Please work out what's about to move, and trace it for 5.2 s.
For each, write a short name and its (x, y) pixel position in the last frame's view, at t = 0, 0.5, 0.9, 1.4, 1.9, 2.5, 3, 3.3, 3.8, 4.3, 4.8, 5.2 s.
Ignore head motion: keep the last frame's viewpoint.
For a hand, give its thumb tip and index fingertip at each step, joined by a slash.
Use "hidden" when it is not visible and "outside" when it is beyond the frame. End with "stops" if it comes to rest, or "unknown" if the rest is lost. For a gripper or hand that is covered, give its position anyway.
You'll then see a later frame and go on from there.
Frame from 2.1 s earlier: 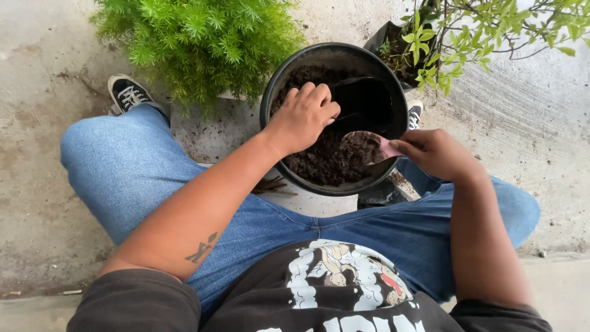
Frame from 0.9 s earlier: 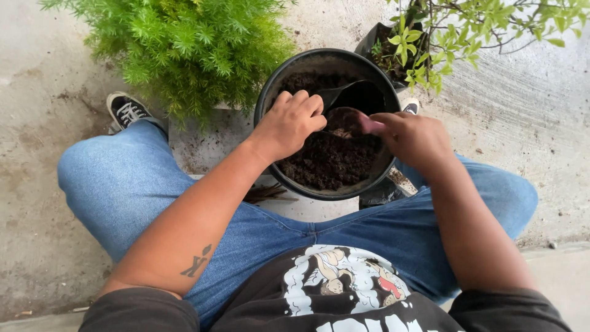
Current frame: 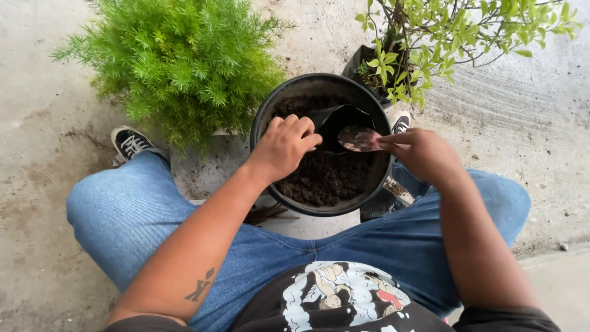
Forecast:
pink plastic scoop: (371, 140) (372, 113) (358, 107) (359, 101) (325, 108) (315, 108) (326, 118) (371, 151) (322, 171) (328, 173) (345, 163) (360, 152)
black plastic grow bag: (341, 128) (342, 125) (348, 124) (330, 119) (304, 134) (294, 125) stops
left hand: (317, 143)/(309, 145) (327, 122)/(305, 131) (339, 136)/(317, 131) (304, 118)/(289, 114) (276, 108)/(270, 120) (271, 104)/(257, 115) (261, 102)/(249, 111) (259, 98)/(246, 110) (260, 104)/(245, 113) stops
right hand: (388, 148)/(384, 141) (376, 134)/(396, 138) (373, 136)/(377, 140) (366, 126)/(370, 134) (336, 132)/(341, 138) (327, 138)/(326, 144) (349, 138)/(352, 131) (394, 161)/(399, 171) (338, 176)/(351, 181) (347, 177)/(356, 183) (364, 169)/(376, 169) (385, 153)/(394, 157)

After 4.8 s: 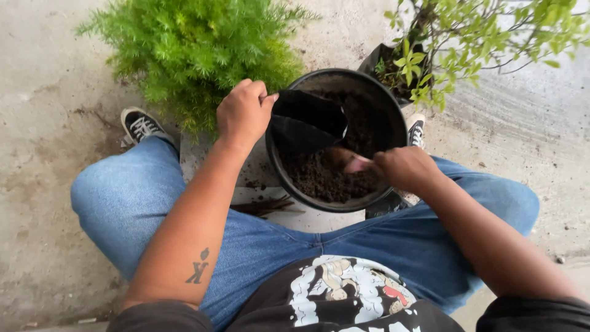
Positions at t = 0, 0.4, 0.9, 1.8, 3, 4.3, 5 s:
pink plastic scoop: (355, 162) (370, 153) (363, 185) (349, 165) (367, 72) (345, 78) (341, 86)
black plastic grow bag: (307, 121) (308, 122) (305, 124) (308, 127) (319, 120) stops
left hand: (273, 101)/(259, 108) (276, 103)/(260, 109) (271, 98)/(258, 110) (275, 115)/(263, 121) (293, 119)/(281, 122) (291, 114)/(280, 120) (295, 110)/(283, 116)
right hand: (374, 170)/(386, 170) (396, 155)/(404, 159) (379, 181)/(393, 182) (368, 163)/(376, 159) (356, 110)/(367, 116) (357, 112)/(353, 120) (359, 117)/(354, 123)

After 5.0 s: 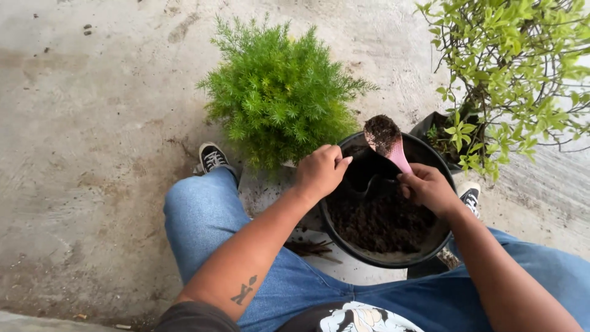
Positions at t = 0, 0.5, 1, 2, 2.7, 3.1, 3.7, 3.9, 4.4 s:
pink plastic scoop: (391, 147) (386, 145) (388, 146) (386, 146) (387, 147) (403, 158) (454, 196) (446, 190) (419, 189)
left hand: (347, 163)/(335, 166) (350, 159)/(338, 163) (349, 161)/(335, 160) (343, 165)/(332, 168) (341, 160)/(331, 164) (337, 159)/(327, 163) (344, 161)/(336, 165) (358, 163)/(345, 155) (359, 196)/(360, 188)
right hand: (405, 176)/(400, 181) (399, 179)/(396, 186) (399, 178)/(398, 187) (398, 179)/(399, 188) (399, 182)/(400, 183) (423, 188)/(423, 186) (493, 214)/(485, 212) (487, 207)/(474, 204) (436, 188)/(438, 189)

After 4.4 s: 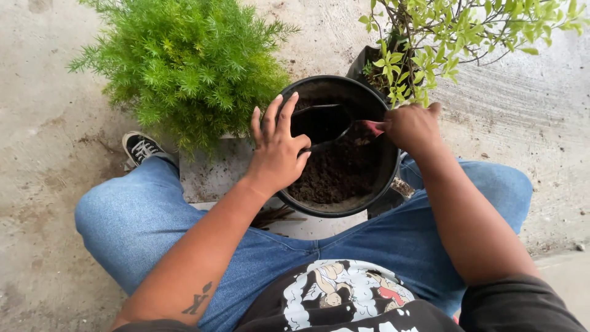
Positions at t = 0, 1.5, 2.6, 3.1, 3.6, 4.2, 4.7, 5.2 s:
pink plastic scoop: (368, 130) (351, 122) (345, 107) (329, 120) (325, 130) (316, 133) (328, 135) (332, 131)
black plastic grow bag: (320, 126) (308, 133) (316, 131) (318, 129) (320, 123) (319, 123) stops
left hand: (307, 153)/(305, 146) (295, 134)/(292, 112) (298, 158)/(293, 152) (306, 160)/(300, 156) stops
right hand: (384, 125)/(387, 125) (381, 128)/(377, 120) (372, 111)/(375, 103) (352, 124)/(356, 116) (337, 135)/(358, 127) (328, 136)/(349, 129) (337, 138)/(356, 131) (344, 139)/(359, 134)

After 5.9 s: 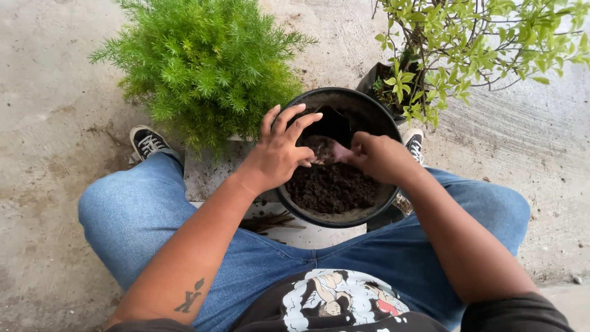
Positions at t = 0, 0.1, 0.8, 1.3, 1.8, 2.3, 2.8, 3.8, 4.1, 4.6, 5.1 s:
pink plastic scoop: (333, 151) (331, 157) (416, 128) (373, 116) (369, 136) (366, 162) (377, 163) (349, 124) (342, 128) (344, 126) (355, 119)
black plastic grow bag: (327, 135) (318, 136) (325, 137) (324, 135) (327, 134) (325, 135) (327, 134) (325, 145) (323, 144) (324, 147) (325, 141)
left hand: (313, 162)/(304, 160) (312, 163)/(302, 159) (302, 129)/(301, 118) (300, 130)/(280, 139) (293, 137)/(282, 145) (299, 134)/(282, 146) (308, 139)/(289, 146) (297, 137)/(290, 141) (297, 137)/(291, 141) (297, 137)/(291, 145) (296, 137)/(288, 145)
right hand: (348, 161)/(359, 155) (339, 161)/(348, 156) (442, 140)/(451, 133) (392, 122)/(388, 115) (391, 131)/(380, 135) (380, 158)/(373, 160) (390, 159)/(386, 159) (369, 132)/(367, 125) (361, 133)/(362, 127) (362, 131)/(366, 123) (376, 122)/(378, 117)

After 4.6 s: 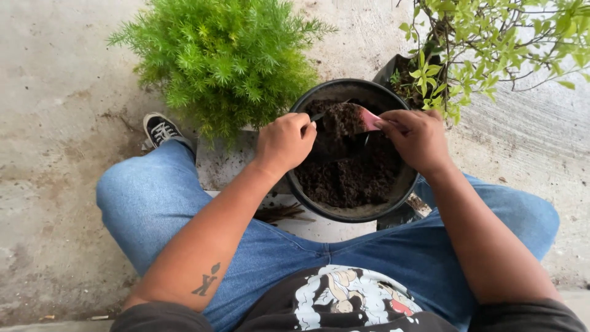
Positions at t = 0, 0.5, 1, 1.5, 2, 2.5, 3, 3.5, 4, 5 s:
pink plastic scoop: (360, 119) (374, 112) (353, 136) (358, 145) (346, 132) (335, 130) (342, 141) (370, 129) (405, 150) (401, 134)
left hand: (312, 128)/(305, 136) (311, 127)/(302, 136) (313, 129)/(304, 139) (314, 129)/(304, 139) (314, 128)/(303, 141) (309, 127)/(301, 136) (313, 124)/(302, 135) (323, 125)/(301, 131) (311, 125)/(301, 137) (333, 162)/(327, 148)
right hand: (379, 125)/(383, 117) (395, 116)/(398, 111) (367, 135)/(372, 131) (374, 143)/(378, 142) (361, 135)/(369, 132) (344, 130)/(356, 127) (351, 139)/(368, 135) (381, 127)/(396, 126) (412, 148)/(424, 144) (407, 133)/(408, 130)

